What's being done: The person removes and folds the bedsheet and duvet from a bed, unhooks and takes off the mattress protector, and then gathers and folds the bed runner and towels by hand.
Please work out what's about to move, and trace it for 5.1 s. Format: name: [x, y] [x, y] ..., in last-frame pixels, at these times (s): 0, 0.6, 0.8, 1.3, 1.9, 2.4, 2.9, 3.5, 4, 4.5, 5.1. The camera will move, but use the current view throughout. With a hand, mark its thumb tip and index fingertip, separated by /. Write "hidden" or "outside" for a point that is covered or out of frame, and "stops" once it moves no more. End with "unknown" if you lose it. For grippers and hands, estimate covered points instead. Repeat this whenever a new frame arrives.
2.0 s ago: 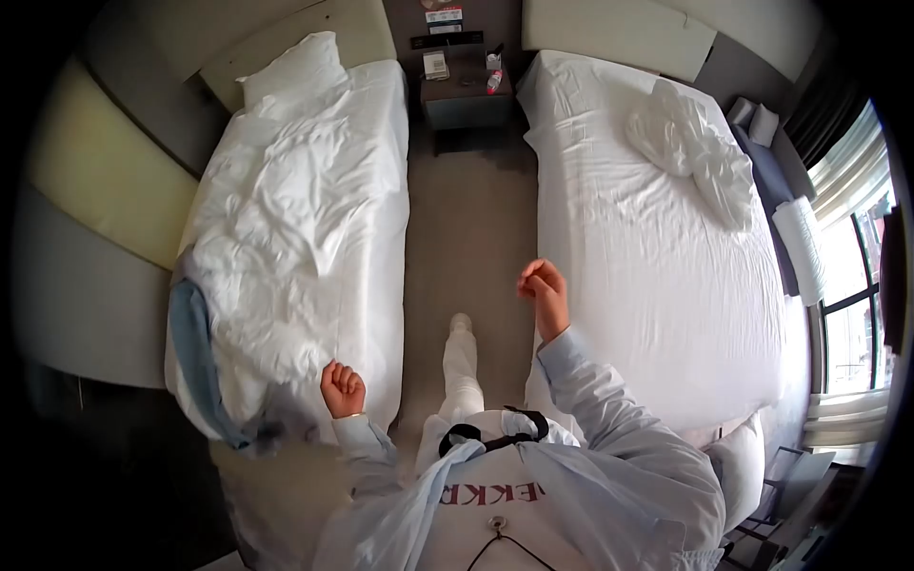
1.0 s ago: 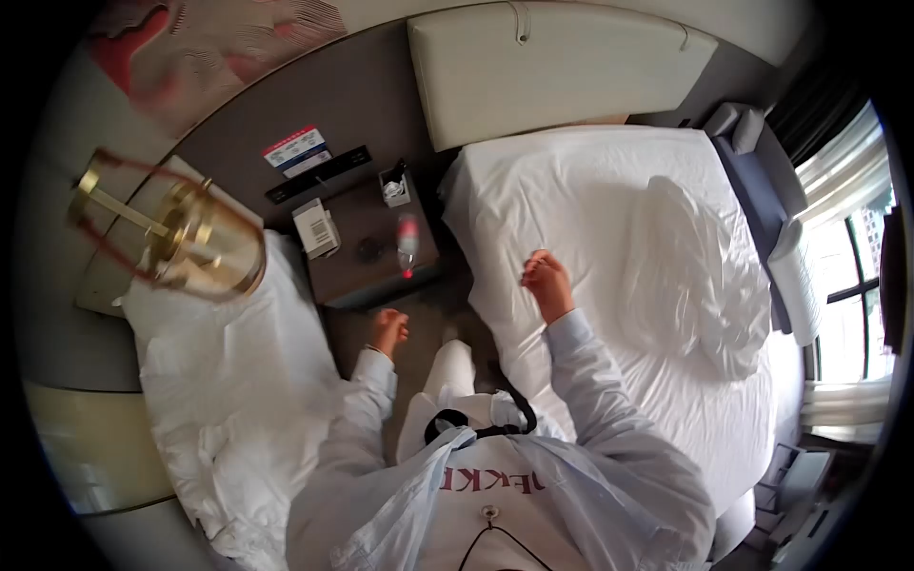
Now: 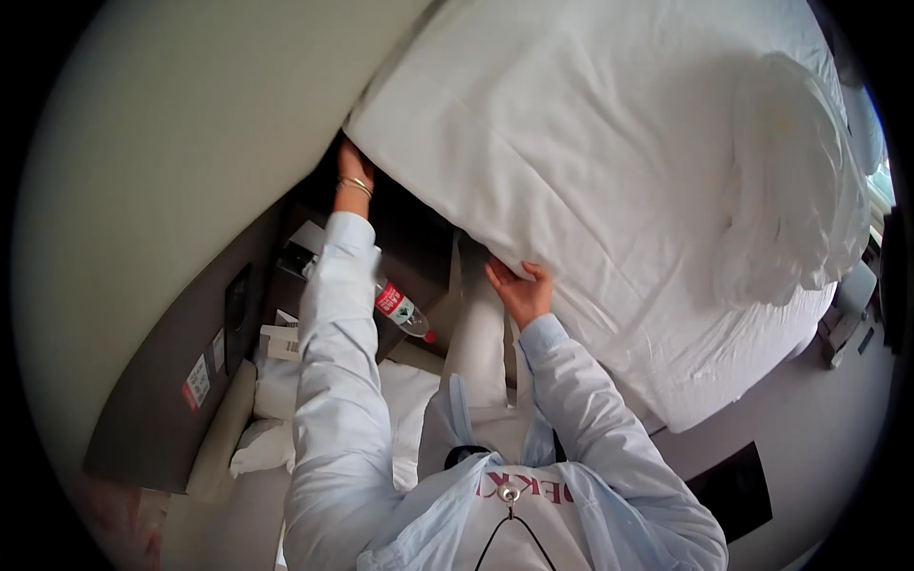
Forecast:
white bedsheet: [671, 186] [637, 183] [638, 190] [654, 203] [658, 200] [654, 196] [640, 252] [684, 299] [745, 390] [665, 299] [794, 455]
left hand: [347, 125]/[362, 116] [343, 111]/[353, 95] [348, 113]/[357, 96] [366, 111]/[365, 110] [376, 104]/[372, 112] [378, 152]/[373, 162] [393, 217]/[385, 220] [487, 320]/[504, 318] [669, 347]/[677, 294] [574, 263]/[541, 255] unknown
right hand: [526, 264]/[509, 255] [525, 261]/[526, 268] [515, 267]/[520, 276] [507, 275]/[519, 278] [510, 271]/[517, 274] [529, 297]/[531, 300] [536, 330]/[537, 333] [543, 360]/[550, 364] [706, 412]/[708, 405] [635, 373]/[630, 367] [791, 496]/[795, 491]

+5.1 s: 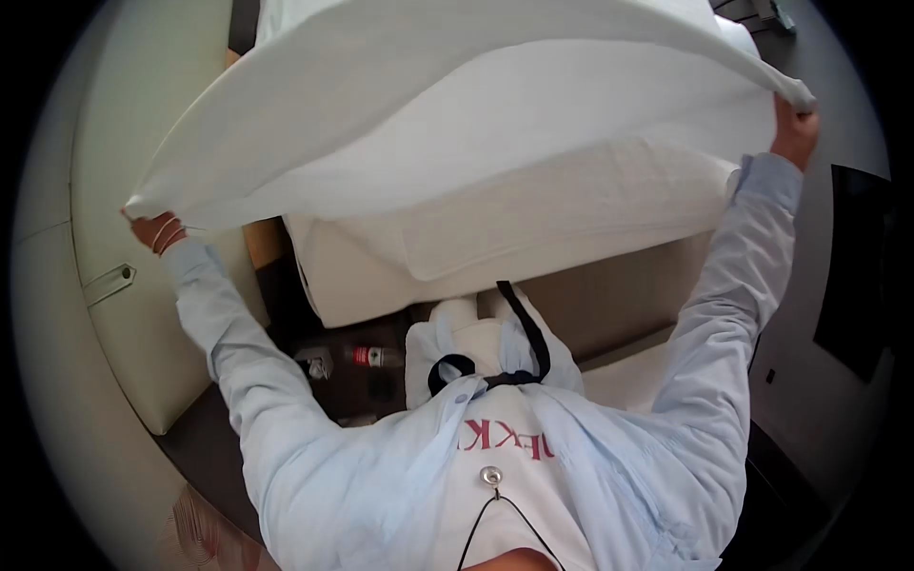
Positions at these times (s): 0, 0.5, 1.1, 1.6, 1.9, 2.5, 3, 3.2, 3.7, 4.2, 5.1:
white bedsheet: [486, 100] [536, 88] [520, 141] outside [482, 10] [637, 79] [637, 79] [637, 79] [637, 79] [663, 69] [688, 96]
left hand: [143, 204]/[153, 197] [305, 269]/[308, 270] [343, 252]/[345, 263] [156, 129]/[169, 115] [220, 66]/[229, 68] [517, 230]/[517, 232] [662, 243]/[657, 246] [691, 239]/[681, 233] [657, 157]/[648, 160] [761, 134]/[754, 129] [752, 98]/[746, 94]
right hand: [781, 94]/[780, 84] [608, 255]/[610, 266] [613, 203]/[605, 206] [731, 6]/outside [641, 19]/[630, 9] [639, 249]/[632, 233] [725, 331]/[726, 321] [728, 331]/[728, 321] [739, 233]/[735, 227] [752, 187]/[741, 171] [804, 152]/[797, 151]

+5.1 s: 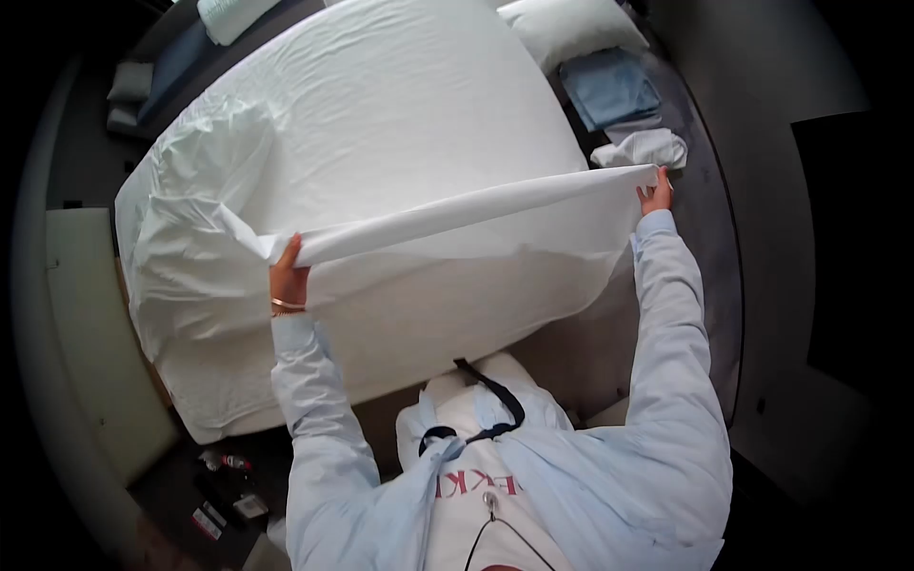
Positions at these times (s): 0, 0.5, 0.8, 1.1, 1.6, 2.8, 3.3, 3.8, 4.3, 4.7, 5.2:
white bedsheet: [407, 186] [368, 139] [339, 141] stops
left hand: [292, 239]/[291, 234] [178, 229]/[181, 212] [234, 253]/[246, 235] [368, 287]/[390, 262] [612, 314]/[618, 309] [783, 156]/[784, 159] [759, 81]/[762, 92] [761, 33]/[760, 36] outside outside outside
right hand: [665, 163]/[657, 165] outside [492, 110]/[493, 103] [508, 252]/[491, 231] [737, 414]/[734, 400] [824, 255]/[821, 251] [817, 130]/[814, 126] [787, 62]/[784, 59] outside outside outside

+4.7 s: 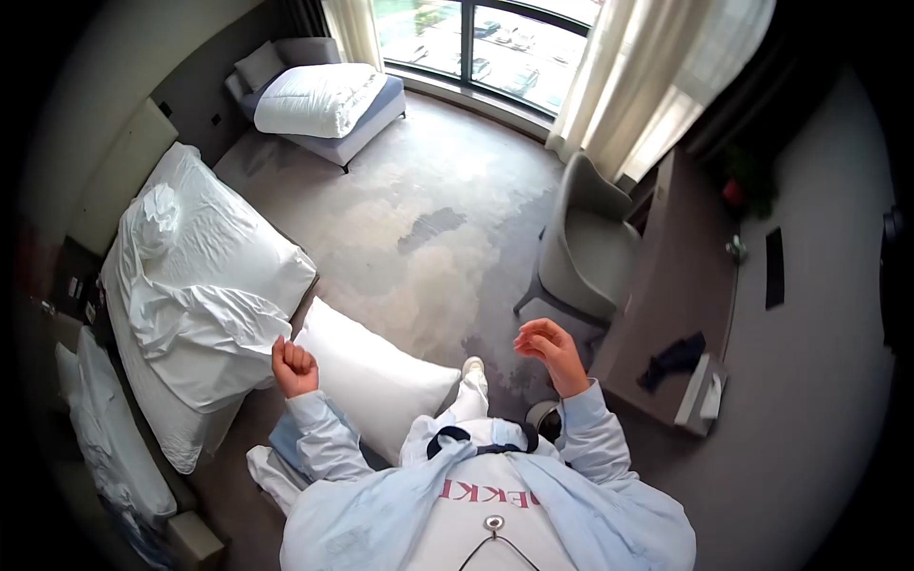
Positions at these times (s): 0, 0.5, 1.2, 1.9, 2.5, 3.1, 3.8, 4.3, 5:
white bedsheet: [200, 278] [200, 278] [200, 278] [200, 278] [200, 278] [150, 173] [177, 178] [176, 186] [152, 156]
left hand: [281, 336]/[287, 360] [320, 197]/[315, 212] [244, 162]/[241, 168] [195, 136]/[197, 136] [155, 121]/[158, 121] [175, 146]/[176, 144] [189, 138]/[190, 137] stops
right hand: [532, 336]/[525, 331] [461, 132]/[457, 131] [309, 86]/[307, 87] [229, 76]/[228, 78] [183, 89]/[182, 92] [175, 141]/[172, 143] [183, 147]/[183, 148] [184, 144]/[182, 146] [169, 122]/[171, 120]

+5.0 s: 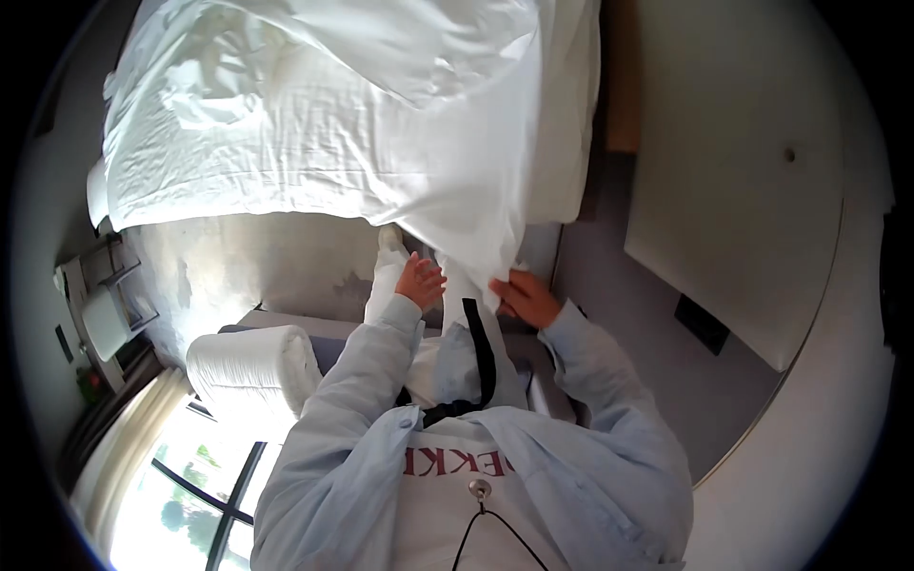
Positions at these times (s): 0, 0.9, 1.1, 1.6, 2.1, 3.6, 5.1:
white bedsheet: [350, 107] [246, 134] [248, 132] [238, 120] [265, 104] [298, 45] [207, 98]
left hand: [416, 253]/[429, 260] [135, 373]/[128, 348] [141, 368]/[137, 343] [178, 256]/[214, 237] [170, 239]/[181, 224] [171, 107]/[185, 94] [149, 290]/[153, 274]
right hand: [493, 288]/[497, 300] [243, 291]/[257, 240] [229, 274]/[239, 243] [137, 221]/[152, 174] [109, 180]/[138, 135] [458, 34]/[447, 28] [129, 240]/[134, 236]

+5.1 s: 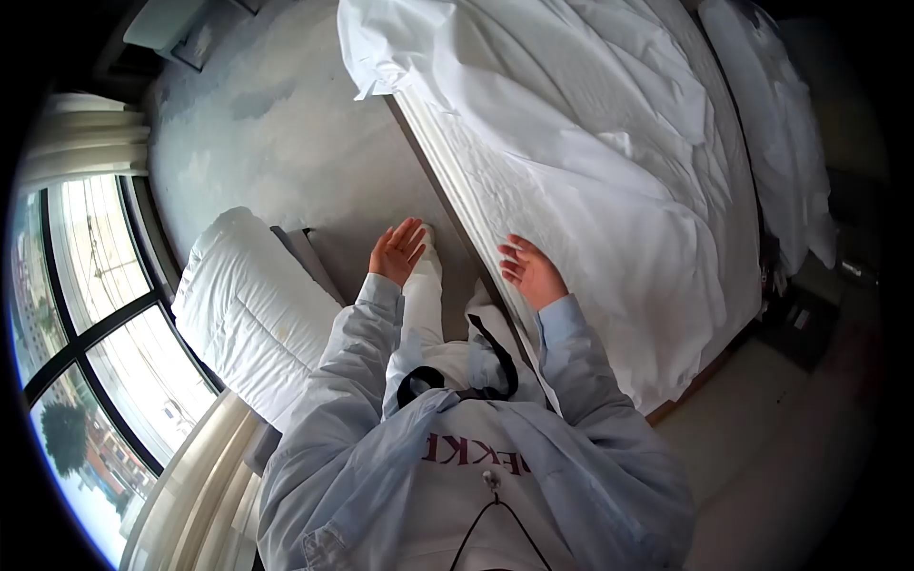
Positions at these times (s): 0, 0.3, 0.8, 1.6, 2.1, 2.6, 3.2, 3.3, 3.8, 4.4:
white bedsheet: [571, 143] [571, 143] [543, 74] [529, 7] [575, 22] [592, 33] [565, 61] [566, 63] [550, 50] [584, 162]
left hand: [388, 228]/[408, 218] [340, 178]/[360, 165] [331, 81]/[350, 79] outside outside outside outside outside outside outside
right hand: [525, 252]/[514, 236] [464, 166]/[454, 157] [483, 75]/[472, 81] outside [610, 60]/[613, 52] outside [473, 112]/[483, 120] [451, 105]/[460, 111] [468, 22]/[471, 27] [458, 45]/[462, 43]

